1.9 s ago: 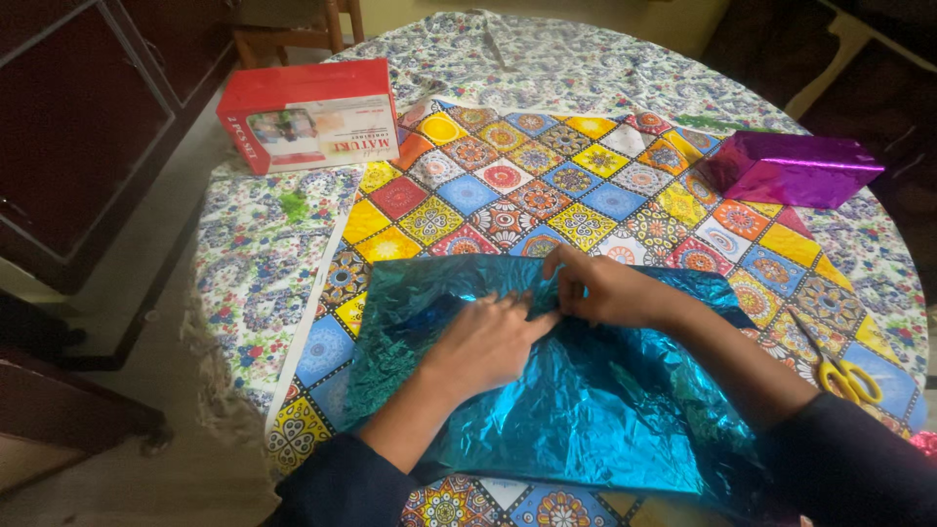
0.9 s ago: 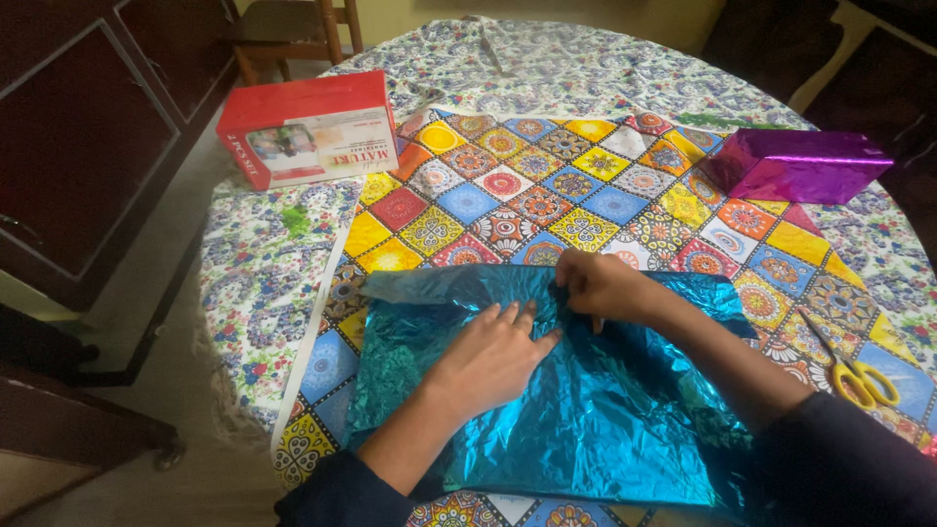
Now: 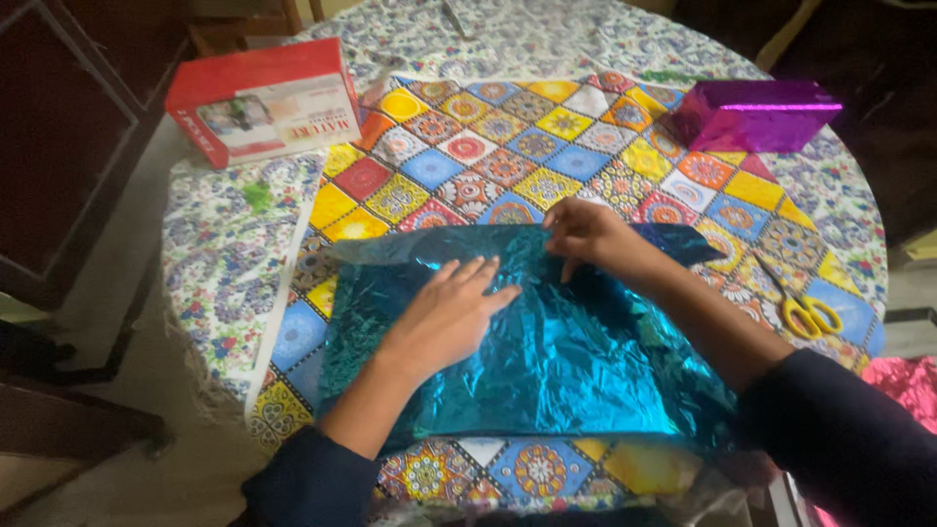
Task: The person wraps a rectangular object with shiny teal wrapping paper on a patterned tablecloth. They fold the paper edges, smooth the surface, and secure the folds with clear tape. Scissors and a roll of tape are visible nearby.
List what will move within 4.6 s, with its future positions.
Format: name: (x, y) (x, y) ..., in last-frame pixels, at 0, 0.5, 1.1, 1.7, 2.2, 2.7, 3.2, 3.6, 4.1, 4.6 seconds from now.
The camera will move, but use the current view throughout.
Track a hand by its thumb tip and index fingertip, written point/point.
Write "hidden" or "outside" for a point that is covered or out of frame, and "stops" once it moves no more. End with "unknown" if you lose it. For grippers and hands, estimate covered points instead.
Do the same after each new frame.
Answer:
left hand: (483, 309)/(515, 285) (510, 339)/(544, 315) (653, 484)/(691, 461) (657, 480)/(681, 460) (572, 314)/(603, 294) (574, 300)/(588, 281) (576, 294)/(608, 258) (580, 305)/(611, 288) stops
right hand: (554, 247)/(546, 229) (739, 340)/(733, 319) (725, 515)/(710, 469) outside/(710, 474) (726, 415)/(718, 393) (621, 265)/(619, 260) (625, 266)/(620, 261) (621, 267)/(618, 264) (615, 260)/(615, 257) (600, 276)/(614, 235)

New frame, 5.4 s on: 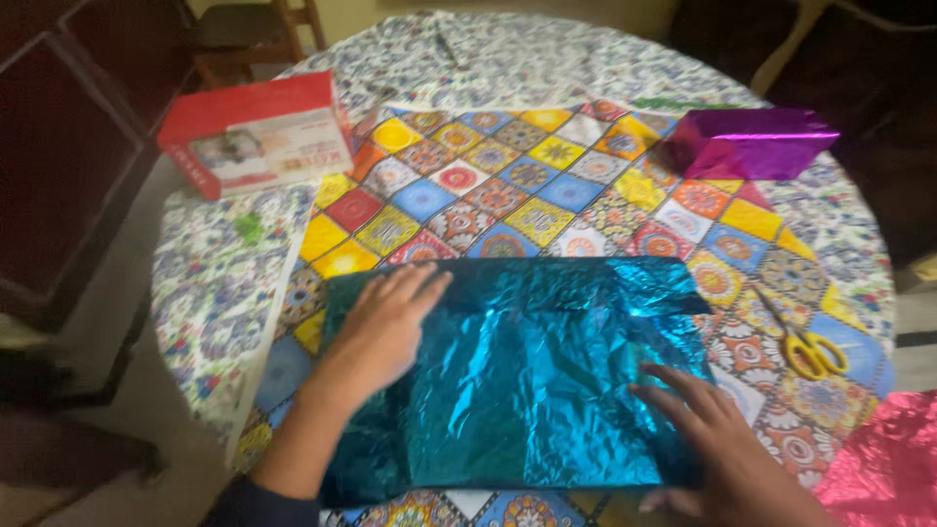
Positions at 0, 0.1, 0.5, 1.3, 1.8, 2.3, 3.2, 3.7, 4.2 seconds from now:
box wrapped in shiny teal paper: (520, 373) (528, 372) (550, 361) (591, 350) (588, 349) (581, 348) (583, 348) (587, 354) (576, 357)
left hand: (410, 317)/(447, 276) (398, 316)/(433, 278) (415, 327)/(446, 284) (441, 331)/(472, 291) (440, 331)/(461, 306) (441, 332)/(462, 306) (442, 334)/(461, 306) (441, 334)/(460, 307) (435, 330)/(467, 289)
right hand: (645, 494)/(635, 385) (648, 498)/(630, 399) (686, 489)/(657, 407) outside/(513, 508) outside/(487, 514) outside/(504, 506) outside outside (543, 323)/(533, 308)

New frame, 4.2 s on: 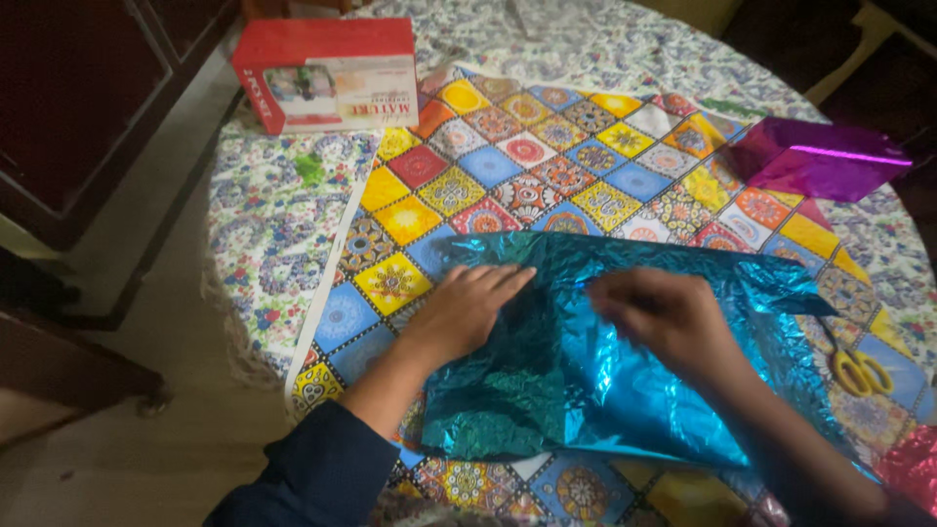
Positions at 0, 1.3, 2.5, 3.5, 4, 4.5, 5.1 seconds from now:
box wrapped in shiny teal paper: (637, 351) (637, 353) (635, 355) (638, 353) (641, 355) (643, 358) (650, 371)
piece of clear tape: (583, 290) (564, 280) (565, 268) (567, 284) (576, 290) hidden hidden
left hand: (492, 306)/(531, 270) (527, 289)/(557, 269) (530, 301)/(554, 280) (550, 295)/(556, 278) (550, 290)/(570, 269) (541, 291)/(568, 267) (488, 381)/(523, 338)
right hand: (610, 313)/(600, 297) (577, 290)/(573, 279) (588, 275)/(580, 261) (579, 296)/(578, 290) (616, 323)/(580, 299) (610, 356)/(581, 313) (627, 440)/(636, 370)

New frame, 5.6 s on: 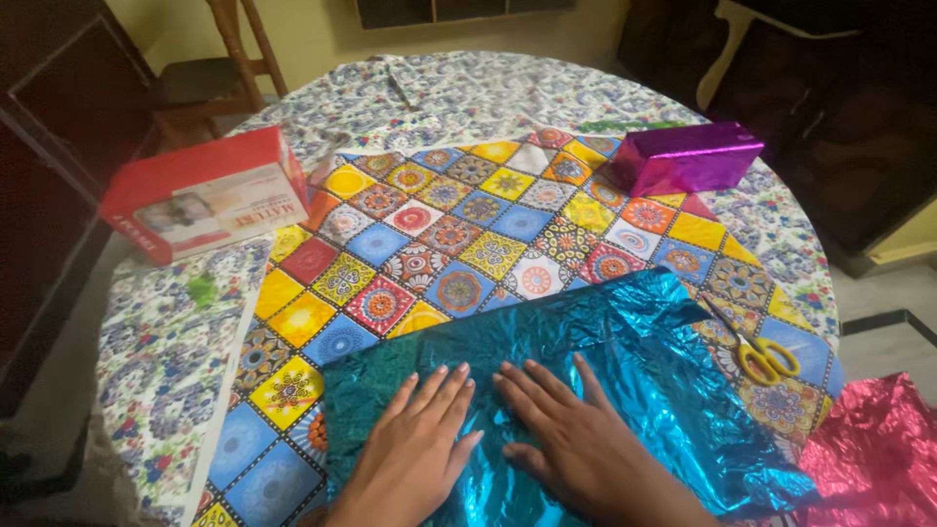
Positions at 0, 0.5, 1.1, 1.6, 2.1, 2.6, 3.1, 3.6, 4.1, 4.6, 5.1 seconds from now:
box wrapped in shiny teal paper: (542, 410) (542, 405) (534, 414) (550, 427) (541, 357) (522, 381) (525, 372) (529, 363) (526, 368) (519, 341) (516, 343)
left hand: (477, 438)/(465, 384) (478, 438)/(467, 383) (466, 449)/(460, 387) (430, 329)/(430, 316) (425, 333)/(417, 317) (417, 442)/(404, 394) outside outside outside (414, 429)/(425, 427) (416, 397)/(411, 394)
right hand: (508, 455)/(502, 379) (567, 422)/(553, 351) (666, 439)/(658, 367) (652, 515)/(627, 460) (732, 403)/(668, 362) (640, 358)/(598, 332) outside/(684, 523) outside/(698, 525) (730, 519)/(704, 494) (666, 372)/(662, 361) (648, 369)/(643, 356)

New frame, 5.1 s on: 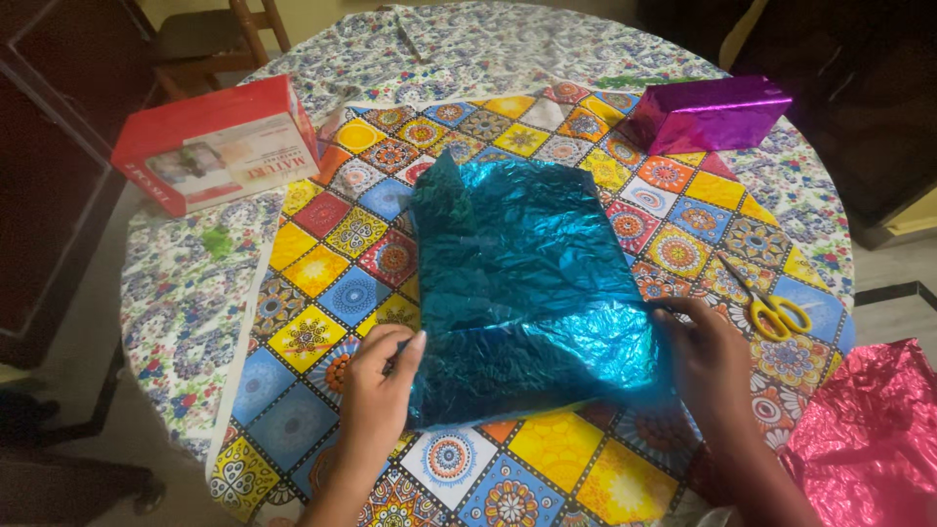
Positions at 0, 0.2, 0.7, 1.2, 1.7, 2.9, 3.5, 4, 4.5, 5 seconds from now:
box wrapped in shiny teal paper: (527, 290) (526, 286) (525, 284) (526, 281) (524, 280) (513, 292) (503, 318) (504, 314) (503, 315) (507, 325)
left hand: (426, 339)/(421, 337) (427, 334)/(413, 334) (428, 325)/(411, 345) (569, 391)/(553, 329) (553, 385)/(542, 324) (410, 354)/(406, 368) (394, 381)/(382, 396) (391, 375)/(385, 390) (532, 432)/(516, 377) (524, 431)/(514, 368)
right hand: (659, 320)/(655, 307) (656, 315)/(658, 310) (650, 312)/(659, 299) (647, 311)/(658, 300) (651, 320)/(657, 290) (599, 354)/(592, 314) (599, 354)/(618, 299) (600, 348)/(624, 299) (601, 345)/(625, 298) (680, 318)/(674, 294)

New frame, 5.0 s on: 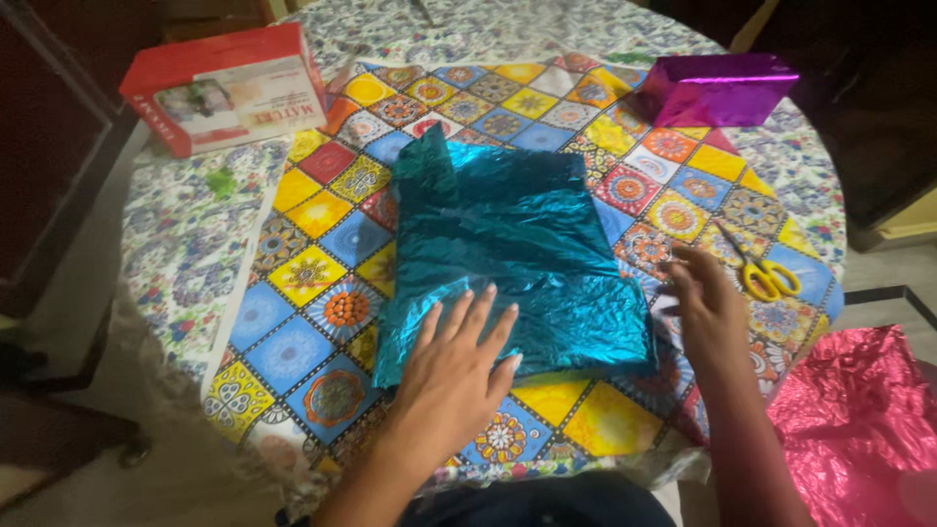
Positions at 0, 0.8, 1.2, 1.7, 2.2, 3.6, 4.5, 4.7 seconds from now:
box wrapped in shiny teal paper: (505, 261) (496, 258) (502, 253) (503, 257) (512, 298) (521, 296) stops
left hand: (517, 359)/(510, 303) (384, 355)/(375, 356) (389, 341)/(389, 360) (377, 307)/(387, 310) (282, 432)/(370, 447) (421, 431)/(387, 389) (394, 423)/(390, 413) (387, 415)/(382, 405)
right hand: (671, 268)/(666, 248) (591, 344)/(614, 296) (592, 340)/(619, 290) (588, 345)/(618, 294) (698, 447)/(703, 353) (459, 482)/(441, 419) outside/(423, 471) (435, 506)/(426, 469)

